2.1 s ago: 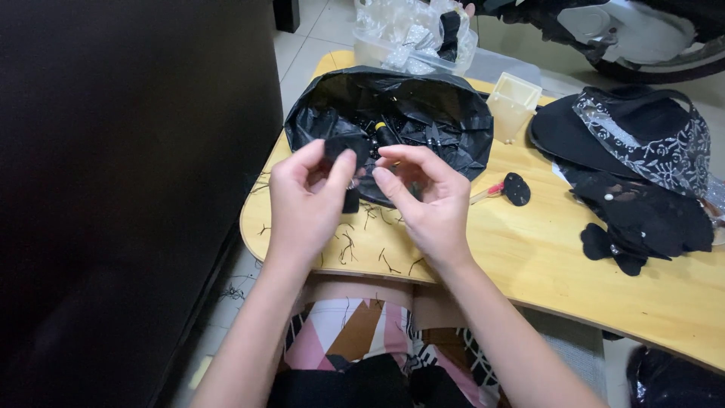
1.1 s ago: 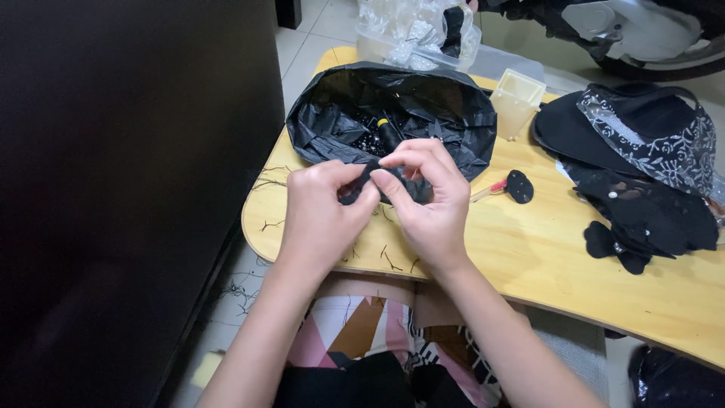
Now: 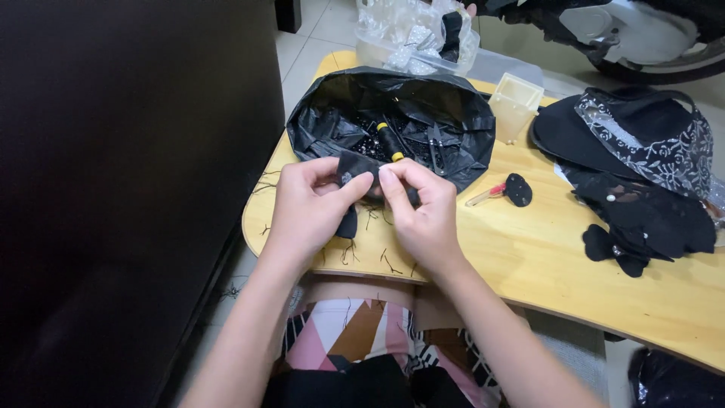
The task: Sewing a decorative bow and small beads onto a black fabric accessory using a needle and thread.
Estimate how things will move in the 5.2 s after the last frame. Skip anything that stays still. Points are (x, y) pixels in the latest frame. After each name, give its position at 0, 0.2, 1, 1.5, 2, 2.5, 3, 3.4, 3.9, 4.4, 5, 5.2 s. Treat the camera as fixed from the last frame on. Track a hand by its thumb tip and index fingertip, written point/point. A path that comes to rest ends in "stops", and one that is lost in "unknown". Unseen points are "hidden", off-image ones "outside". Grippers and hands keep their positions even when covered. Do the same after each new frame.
left hand: (374, 178)/(367, 175) (361, 173)/(357, 174) (361, 177)/(355, 164) (364, 176)/(360, 174) (367, 181)/(362, 175) (347, 173)/(360, 184) (353, 182)/(359, 176) (352, 188)/(358, 184) (356, 189)/(368, 180) (355, 190)/(363, 181) (354, 194)/(360, 184) (346, 181)/(352, 177)
right hand: (383, 170)/(372, 189) (402, 157)/(383, 170) (376, 169)/(373, 177) (403, 158)/(399, 163) (372, 169)/(368, 172) (391, 163)/(386, 168) (367, 172)/(365, 173) (391, 162)/(389, 170) (368, 171)/(365, 178) (366, 174)/(370, 176) (396, 164)/(392, 172) (383, 171)/(382, 193)

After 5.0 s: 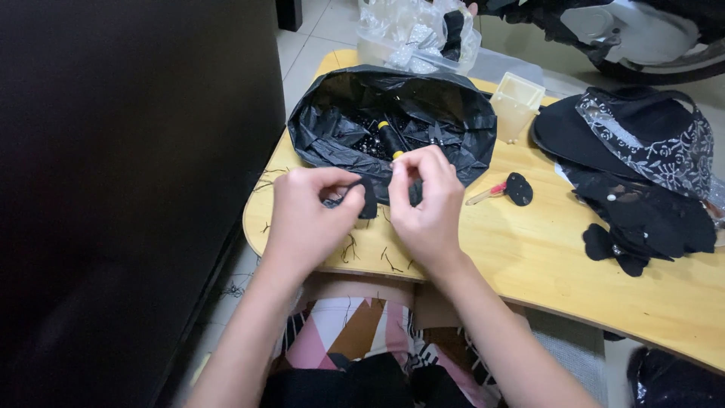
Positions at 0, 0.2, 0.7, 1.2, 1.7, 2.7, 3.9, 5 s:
black fabric bow with rhinestone: (358, 197) (350, 186) (354, 190) (342, 183) (347, 181) (344, 190) (325, 188) (356, 184)
left hand: (355, 193)/(361, 183) (347, 180)/(353, 176) (355, 183)/(363, 180) (341, 173)/(349, 169) (345, 171)/(349, 167) (347, 175)/(352, 167) (327, 165)/(332, 163) (354, 177)/(356, 174)
right hand: (397, 163)/(393, 172) (384, 171)/(384, 192) (368, 174)/(365, 178) (397, 167)/(390, 187) (365, 180)/(370, 190) (386, 168)/(375, 189) (370, 178)/(371, 173) (390, 165)/(378, 147)

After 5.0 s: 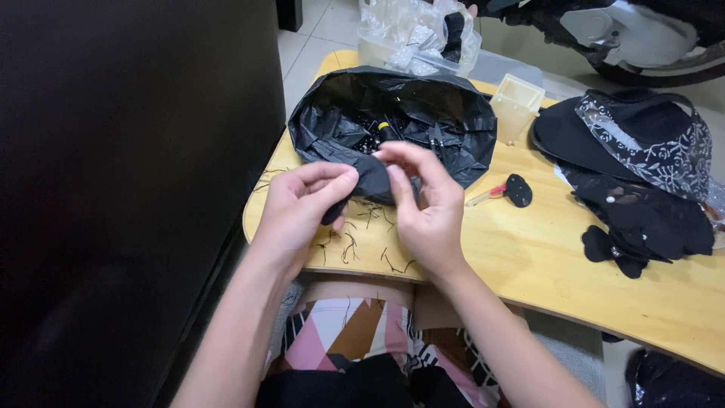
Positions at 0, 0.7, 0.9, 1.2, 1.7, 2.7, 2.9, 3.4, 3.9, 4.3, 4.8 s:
black fabric bow with rhinestone: (356, 185) (357, 187) (338, 178) (325, 170) (374, 185) (560, 196) stops
bunch of black thread scraps: (350, 238) (350, 238) (350, 238) (350, 238) (350, 238) (346, 225) (325, 223) (263, 175) (274, 168) (262, 235) (249, 310)
left hand: (354, 177)/(356, 175) (368, 192)/(360, 174) (347, 178)/(339, 163) (324, 166)/(322, 160) (381, 198)/(368, 163) (487, 262)/(500, 242) (449, 248)/(462, 222) (311, 207)/(305, 175) (275, 177)/(264, 167) (302, 163)/(288, 157) (209, 190)/(212, 186)
right hand: (390, 165)/(378, 148) (400, 162)/(393, 171) (394, 164)/(390, 190) (371, 181)/(372, 181) (396, 173)/(394, 174) (492, 198)/(479, 178) (489, 199)/(477, 176) (485, 199)/(474, 176) (486, 198)/(477, 176) stops

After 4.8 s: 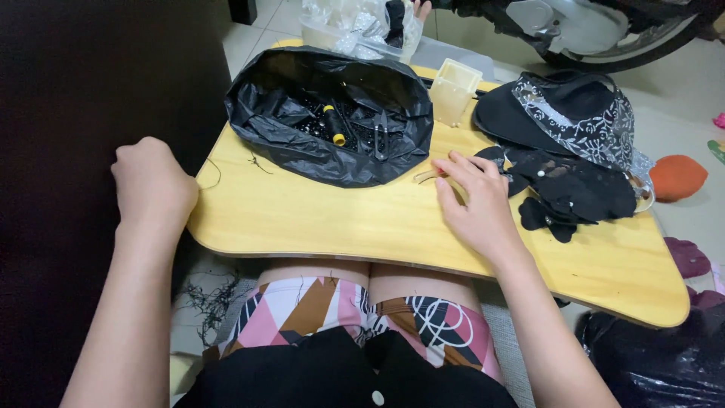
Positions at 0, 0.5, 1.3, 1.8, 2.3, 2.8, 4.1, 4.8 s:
needle with long black thread: (215, 172) (218, 154) (320, 200) (357, 197) (285, 182) (306, 194) (222, 194) (254, 188)
left hand: (164, 185)/(167, 181) (205, 143)/(211, 148) (167, 196)/(178, 181) (239, 167)/(230, 170) (219, 170)/(222, 140) (296, 193)/(300, 194) (161, 164)/(165, 176) (241, 134)/(290, 174)
right hand: (441, 185)/(436, 163) (333, 167)/(325, 128) (319, 150)/(311, 164) (379, 137)/(364, 152) (365, 141)/(352, 153) (337, 142)/(322, 154) (300, 146)/(297, 147) (276, 171)/(275, 161)

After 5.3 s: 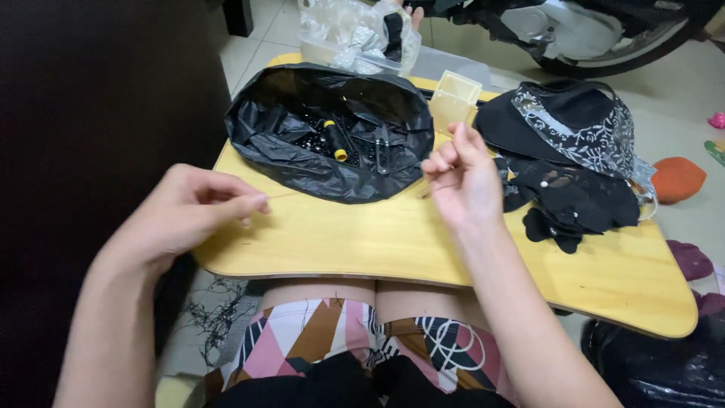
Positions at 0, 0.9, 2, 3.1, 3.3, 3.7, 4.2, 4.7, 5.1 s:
black fabric bow with rhinestone: (510, 185) (510, 185) (570, 180) (440, 131) (431, 131) (411, 159) (376, 160) stops
needle with long black thread: (340, 187) (372, 191) (499, 242) (476, 222) (473, 218) (454, 216) (483, 227) stops
left hand: (264, 203)/(265, 206) (236, 177)/(234, 184) (518, 174)/(529, 170) (404, 137)/(397, 133) (408, 143)/(395, 138) (418, 162)/(407, 155) (369, 153)/(369, 154) (376, 158)/(372, 157) (390, 170)/(401, 150)
right hand: (464, 125)/(458, 127) (513, 147)/(504, 150) (656, 221)/(642, 222) (481, 146)/(474, 143) (443, 142)/(437, 147) (426, 150)/(422, 156) (480, 167)/(483, 152) (454, 182)/(457, 189) (467, 156)/(458, 171)

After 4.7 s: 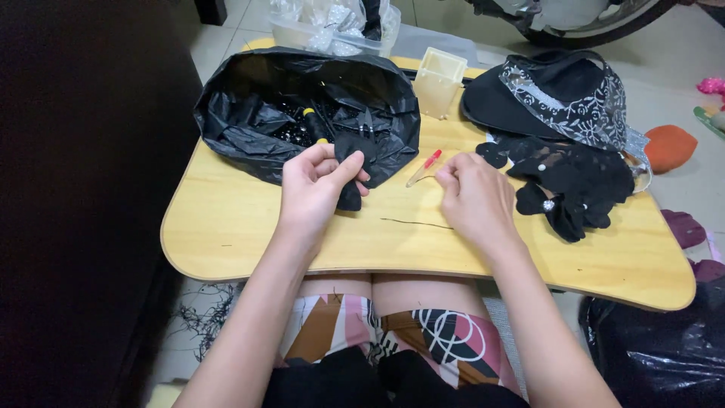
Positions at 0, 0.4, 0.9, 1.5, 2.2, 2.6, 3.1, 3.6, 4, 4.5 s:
black fabric bow with rhinestone: (353, 168) (349, 167) (359, 173) (353, 175) (368, 152) (370, 149) (385, 141) (386, 141) (381, 146) (381, 145)
left hand: (357, 156)/(354, 155) (372, 169)/(382, 147) (390, 189)/(382, 161) (360, 144)/(358, 141) (130, 165)/(134, 151) (162, 183)/(167, 149) (179, 171)/(180, 161) (155, 187)/(129, 164) (231, 182)/(233, 178) (292, 306)/(269, 319)
right hand: (441, 175)/(446, 182) (453, 149)/(444, 166) (384, 168)/(387, 185) (374, 162)/(379, 159) (373, 162)/(375, 171) (377, 161)/(375, 165) (390, 154)/(388, 156) (393, 153)/(392, 155) (388, 155)/(389, 158) (386, 150)/(387, 152)

